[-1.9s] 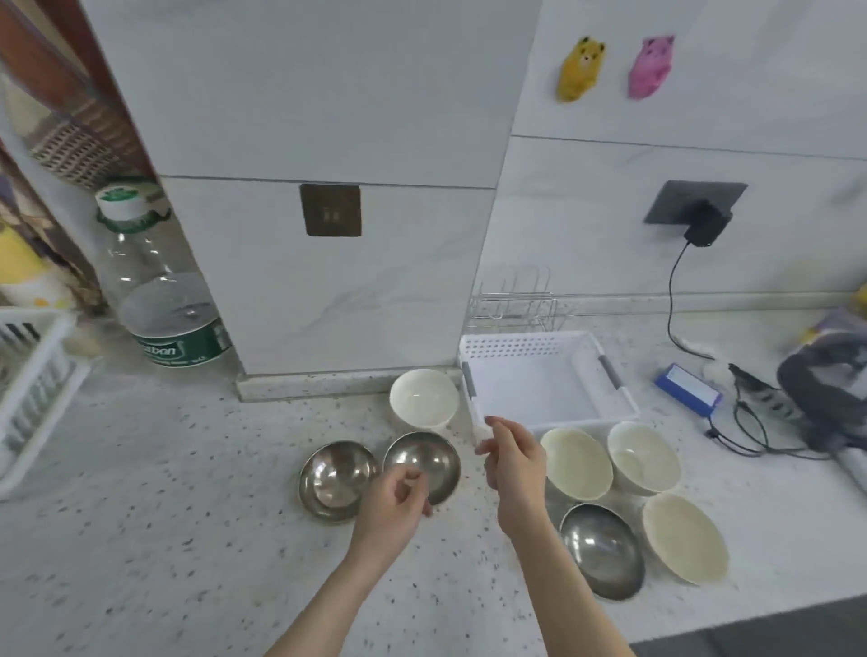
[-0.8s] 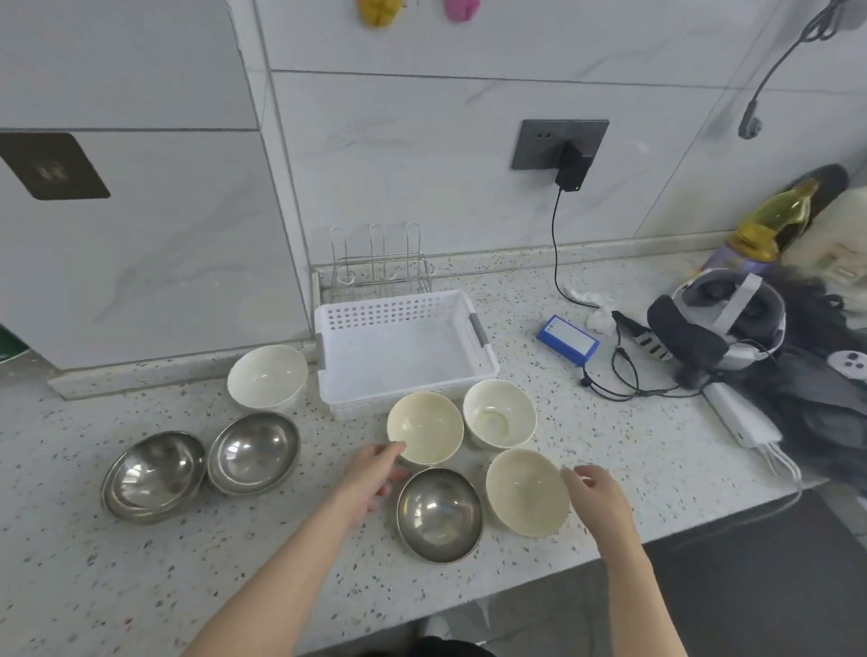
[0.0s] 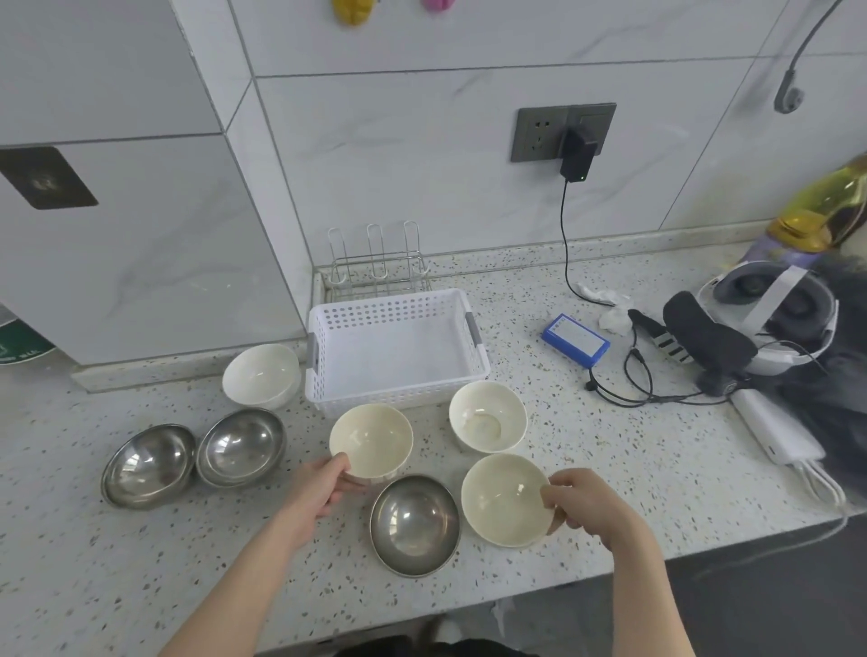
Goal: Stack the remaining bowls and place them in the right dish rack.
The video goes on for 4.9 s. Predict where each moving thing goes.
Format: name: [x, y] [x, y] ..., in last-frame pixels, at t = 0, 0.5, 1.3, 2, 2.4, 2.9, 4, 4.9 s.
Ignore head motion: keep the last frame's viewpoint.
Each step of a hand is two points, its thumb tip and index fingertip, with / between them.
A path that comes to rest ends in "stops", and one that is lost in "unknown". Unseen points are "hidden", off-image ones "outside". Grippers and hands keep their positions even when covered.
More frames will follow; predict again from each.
cream bowl with grid pattern: [371, 442] [330, 411] [312, 349] [335, 333] [352, 320] [353, 324] stops
cream bowl with grid pattern: [507, 500] [488, 395] [372, 337] [376, 333] hidden hidden [369, 360] [369, 360]
left hand: [345, 470]/[355, 468] [299, 441]/[312, 437] [290, 377]/[304, 380] [313, 356]/[325, 357] [329, 341]/[340, 348] [331, 333]/[328, 328] [301, 340]/[299, 344] [235, 403]/[237, 406]
right hand: [552, 504]/[554, 508] [529, 404]/[533, 408] [391, 340]/[390, 351] [381, 342]/[377, 352] [384, 310]/[379, 311] [384, 323]/[380, 319] [391, 331]/[396, 328] [428, 435]/[423, 438]

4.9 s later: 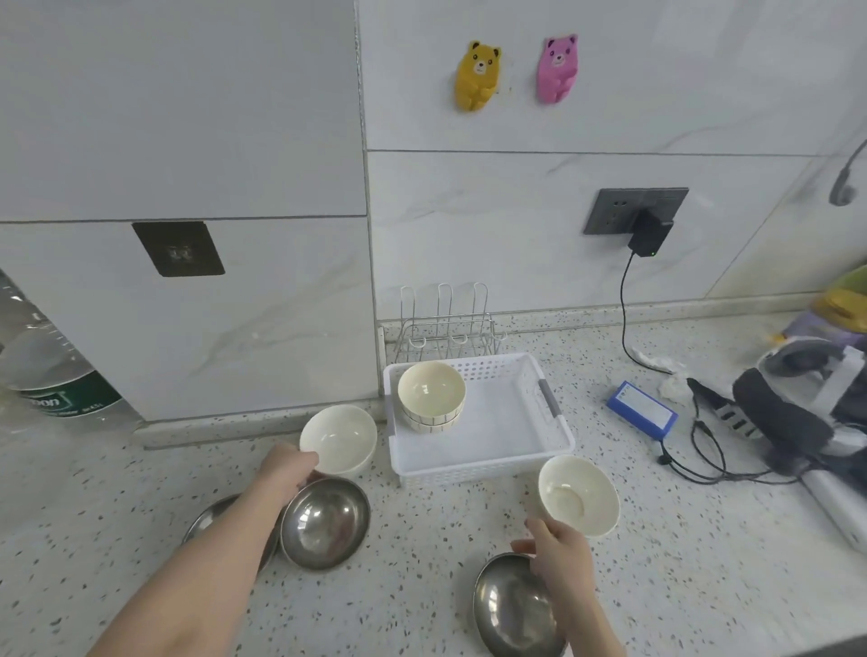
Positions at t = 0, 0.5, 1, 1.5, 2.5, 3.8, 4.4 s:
white ceramic bowl: [339, 440] [331, 424] [371, 429] [410, 413] [420, 388] [479, 378] [510, 384]
white ceramic bowl with markings: [578, 494] [576, 494] [565, 491] [607, 430] [491, 398] [513, 397] hidden
left hand: [306, 468]/[309, 471] [305, 454]/[308, 455] [345, 464]/[350, 466] [394, 449]/[400, 450] [410, 416]/[418, 415] [462, 399]/[470, 402] [480, 391]/[487, 404]
right hand: [531, 519]/[526, 523] [578, 535]/[560, 560] [584, 535]/[578, 536] [643, 473]/[633, 465] [527, 401]/[532, 398] [522, 405]/[536, 425] [535, 395]/[539, 381]

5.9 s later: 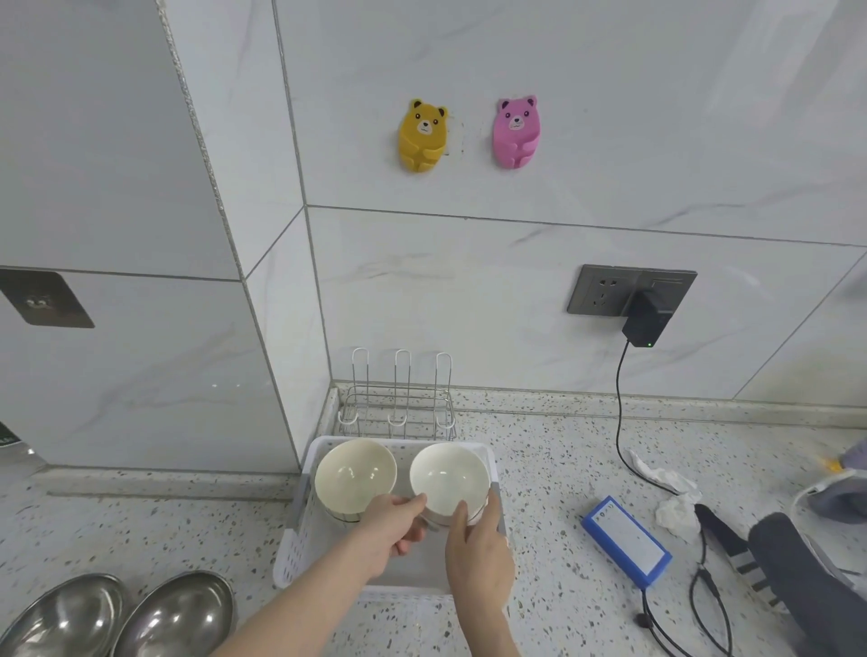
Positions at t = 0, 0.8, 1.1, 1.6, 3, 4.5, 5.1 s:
stainless steel bowl: hidden outside outside outside [478, 572] [446, 542] [481, 546]
stainless steel bowl: [177, 619] [177, 619] [177, 619] [177, 619] [304, 570] [318, 552] [325, 543]
left hand: [424, 500]/[425, 511] [261, 630]/[276, 627] outside outside [264, 606]/[267, 547] [291, 564]/[298, 562] [296, 538]/[303, 549]
right hand: [465, 501]/[495, 484] [417, 614]/[407, 593] outside outside [510, 621]/[517, 568] [477, 541]/[492, 537] [354, 540]/[358, 517]

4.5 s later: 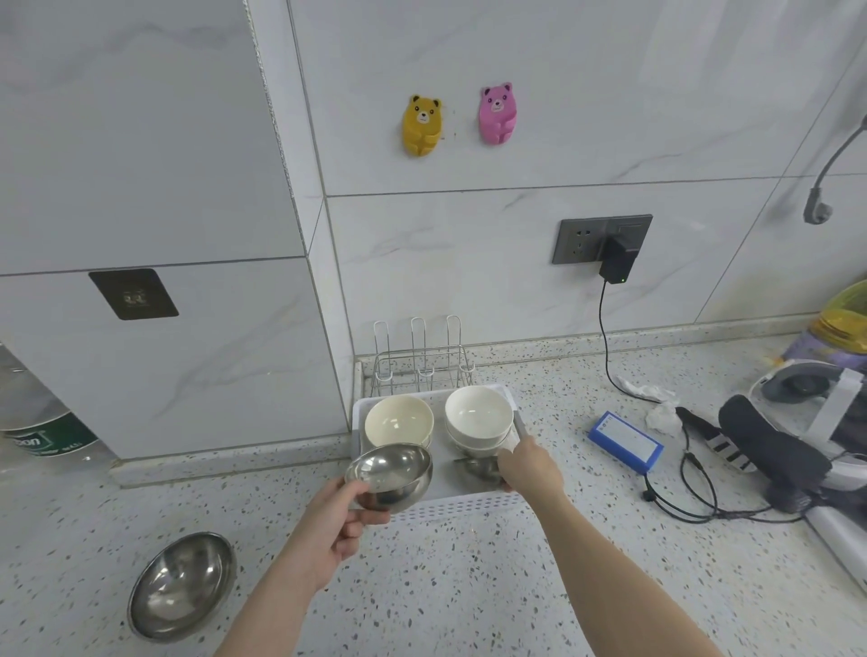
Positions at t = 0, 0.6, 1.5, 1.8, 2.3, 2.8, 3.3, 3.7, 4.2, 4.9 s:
stainless steel bowl: [389, 477] [395, 465] [403, 464] [405, 473] [400, 484] stops
stainless steel bowl: [182, 585] [182, 585] [182, 585] [182, 585] [182, 585] [182, 585] [182, 585] [186, 579] [220, 540] [392, 441]
left hand: [371, 485]/[374, 486] [370, 466]/[375, 477] [378, 434]/[378, 451] [383, 443]/[381, 459] [383, 468]/[376, 467] [308, 495]/[307, 490] [149, 602]/[129, 594] [145, 602]/[149, 613] [188, 562]/[189, 567] [353, 409]/[366, 433]
right hand: [512, 452]/[522, 451] [423, 451]/[420, 439] [419, 426]/[431, 441] [413, 442]/[432, 454] [412, 474]/[432, 479] [426, 464]/[424, 442] [248, 590]/[257, 553] [226, 596]/[240, 552] [247, 555]/[258, 503] [419, 410]/[421, 432]

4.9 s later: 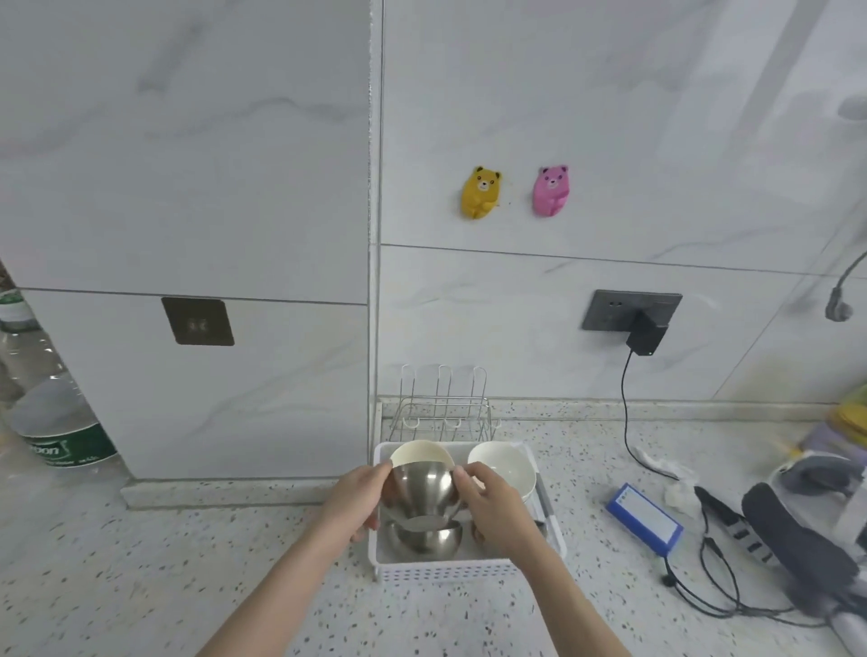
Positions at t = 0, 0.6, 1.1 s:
stainless steel bowl: [421, 494] [426, 493] [427, 513]
left hand: [386, 457]/[395, 483] [398, 468]/[403, 485] [410, 495]/[403, 502]
right hand: [454, 466]/[452, 489] [449, 462]/[451, 497] [440, 495]/[450, 506]

